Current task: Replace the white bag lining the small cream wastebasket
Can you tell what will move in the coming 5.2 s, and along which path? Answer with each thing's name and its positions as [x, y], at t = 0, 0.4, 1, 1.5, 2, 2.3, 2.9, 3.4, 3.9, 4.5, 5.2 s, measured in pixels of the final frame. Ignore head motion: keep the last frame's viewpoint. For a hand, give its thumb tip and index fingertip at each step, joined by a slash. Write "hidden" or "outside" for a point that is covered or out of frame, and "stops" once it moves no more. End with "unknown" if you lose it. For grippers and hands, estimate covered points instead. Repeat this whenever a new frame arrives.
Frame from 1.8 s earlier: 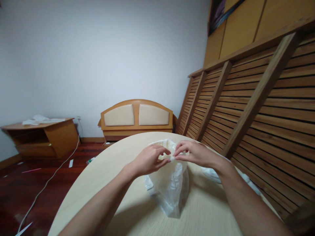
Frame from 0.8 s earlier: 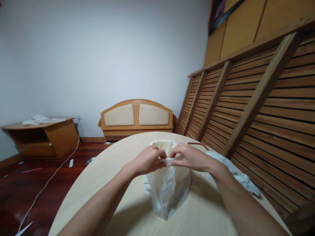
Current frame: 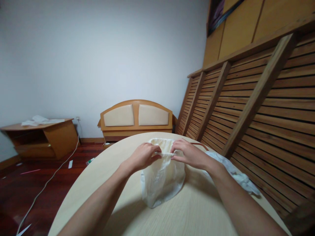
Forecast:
white plastic liner bag: [162, 176] [163, 176] [164, 178] [163, 186] [161, 187] [161, 188] [162, 189] [159, 191] [163, 185] [164, 184] [161, 183]
small cream wastebasket: [163, 167] [164, 167] [164, 168] [164, 176] [164, 175] [164, 176] [165, 175] [167, 164] [169, 163] [166, 168] [166, 164]
left hand: [161, 157]/[160, 155] [163, 157]/[162, 157] [166, 165]/[166, 165] [169, 160]/[168, 157] [155, 151]/[157, 151] [157, 155]/[160, 150] [155, 153]/[159, 152] [157, 151]/[161, 150] [159, 150]/[164, 149] [160, 153]/[166, 153] [157, 149]/[161, 148]
right hand: [170, 159]/[171, 156] [168, 160]/[171, 158] [173, 149]/[171, 149] [172, 149]/[172, 150] [173, 150]/[172, 152] [173, 151]/[171, 152] [175, 151]/[173, 149] [161, 173]/[160, 179] [162, 169]/[159, 169] [167, 165]/[164, 169] [161, 171]/[161, 177]

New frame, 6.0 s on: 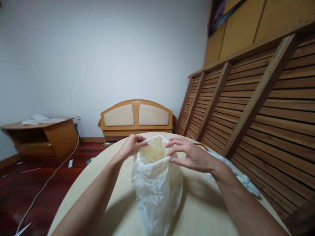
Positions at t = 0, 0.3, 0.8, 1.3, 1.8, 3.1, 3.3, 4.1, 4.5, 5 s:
white plastic liner bag: [157, 184] [159, 186] [164, 184] [165, 176] [160, 168] [164, 168] [162, 168] [151, 156] [152, 157] [161, 162]
small cream wastebasket: [156, 165] [157, 169] [162, 168] [164, 166] [161, 160] [163, 162] [161, 162] [152, 153] [151, 153] [160, 157]
left hand: [150, 143]/[150, 145] [153, 149]/[151, 150] [164, 154]/[166, 150] [166, 154]/[167, 149] [158, 144]/[160, 145] [167, 151]/[166, 149] [164, 148]/[162, 148] [149, 133]/[148, 136] [143, 132]/[143, 136] [159, 143]/[158, 143]
right hand: [170, 161]/[167, 159] [171, 162]/[172, 162] [173, 155]/[175, 156] [173, 150]/[173, 151] [174, 143]/[169, 140] [170, 149]/[168, 148] [168, 149]/[166, 146] [170, 168]/[168, 168] [177, 157]/[174, 163] [175, 143]/[172, 138]

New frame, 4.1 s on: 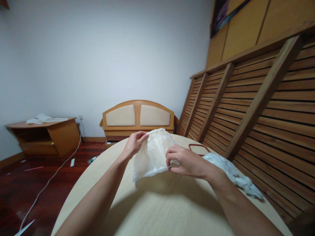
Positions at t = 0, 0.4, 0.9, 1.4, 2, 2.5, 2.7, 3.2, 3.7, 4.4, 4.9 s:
white plastic liner bag: [153, 156] [154, 158] [162, 162] [167, 173] [165, 176] [174, 190] [176, 192] [176, 191] [178, 193] [179, 194] [180, 195]
small cream wastebasket: [154, 153] [153, 154] [162, 157] [166, 164] [167, 166] [176, 178] [178, 181] [175, 180] stops
left hand: [151, 134]/[150, 136] [145, 133]/[145, 136] [160, 144]/[160, 144] [170, 158]/[169, 157] [160, 146]/[159, 147] [163, 153]/[164, 152] [164, 153]/[165, 151] [164, 151]/[165, 150] [165, 153]/[165, 152] [159, 158]/[164, 149] [166, 156]/[166, 153]
right hand: [171, 168]/[169, 169] [178, 158]/[176, 163] [177, 144]/[174, 139] [175, 156]/[173, 157] [179, 173]/[178, 172] [174, 155]/[171, 151] [173, 152]/[170, 150] [174, 151]/[175, 152] [173, 153]/[170, 150] [173, 153]/[173, 155] [170, 155]/[168, 154]

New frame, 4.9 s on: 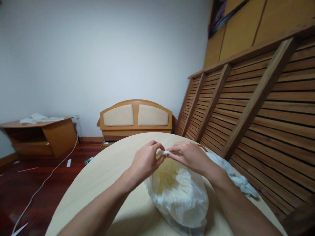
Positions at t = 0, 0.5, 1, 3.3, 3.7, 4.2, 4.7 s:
white plastic liner bag: [177, 195] [174, 194] [171, 189] [161, 192] [167, 185] [160, 188] [162, 190]
small cream wastebasket: [173, 182] [172, 182] [169, 179] [166, 170] [167, 174] [164, 177] [164, 178]
left hand: [164, 156]/[163, 152] [161, 156]/[160, 151] [161, 151]/[163, 149] [164, 153]/[164, 152] [159, 149]/[159, 149] [159, 151]/[160, 148] [156, 150]/[160, 149]
right hand: [167, 155]/[165, 154] [175, 152]/[174, 152] [170, 154]/[168, 147] [163, 180]/[159, 185] [175, 153]/[176, 151] [170, 155]/[169, 158] [169, 155]/[167, 151]

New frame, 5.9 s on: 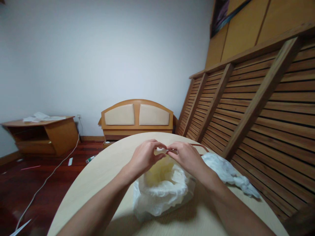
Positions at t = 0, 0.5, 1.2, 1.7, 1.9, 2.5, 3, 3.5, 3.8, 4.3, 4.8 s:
white plastic liner bag: [162, 190] [160, 189] [158, 188] [157, 189] [156, 191] [165, 193] [163, 184] [162, 184] [164, 182] [165, 177] [161, 169]
small cream wastebasket: [164, 178] [163, 176] [161, 174] [161, 174] [162, 176] [166, 179] [162, 169] [161, 170] [162, 168] [162, 163] [161, 162]
left hand: [165, 154]/[165, 150] [160, 150]/[161, 150] [158, 148]/[159, 149] [157, 148]/[159, 149] [159, 150]/[160, 146] [160, 150]/[160, 149] [152, 147]/[151, 142] [159, 151]/[158, 143] [162, 172]/[161, 164] [164, 166]/[164, 152] [158, 177]/[143, 151]
right hand: [167, 152]/[164, 151] [169, 151]/[167, 149] [172, 155]/[171, 149] [171, 154]/[172, 157] [172, 154]/[171, 159] [170, 152]/[167, 151] [176, 149]/[173, 148] [163, 173]/[159, 163] [165, 170]/[163, 171] [164, 169]/[165, 138] [165, 182]/[172, 155]

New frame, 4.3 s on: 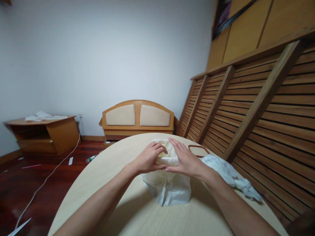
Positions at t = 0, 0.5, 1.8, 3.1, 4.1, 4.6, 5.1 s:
white plastic liner bag: [168, 178] [164, 170] [166, 162] [166, 170] stops
small cream wastebasket: [165, 165] [164, 163] [165, 155] [165, 161] stops
brown square rim ring: [198, 151] [198, 151] [198, 151] [178, 122] [165, 138] [170, 149] [168, 151]
left hand: [167, 167]/[167, 154] [160, 178]/[145, 152] [157, 131]/[160, 137] [160, 142]/[160, 143] [157, 131]/[156, 134] [158, 140]/[158, 142] [158, 143]/[158, 143]
right hand: [166, 170]/[168, 140] [167, 183]/[174, 157] [178, 133]/[166, 137] [180, 135]/[178, 134] [176, 133]/[175, 129] [175, 139]/[173, 140] [174, 142]/[172, 144]

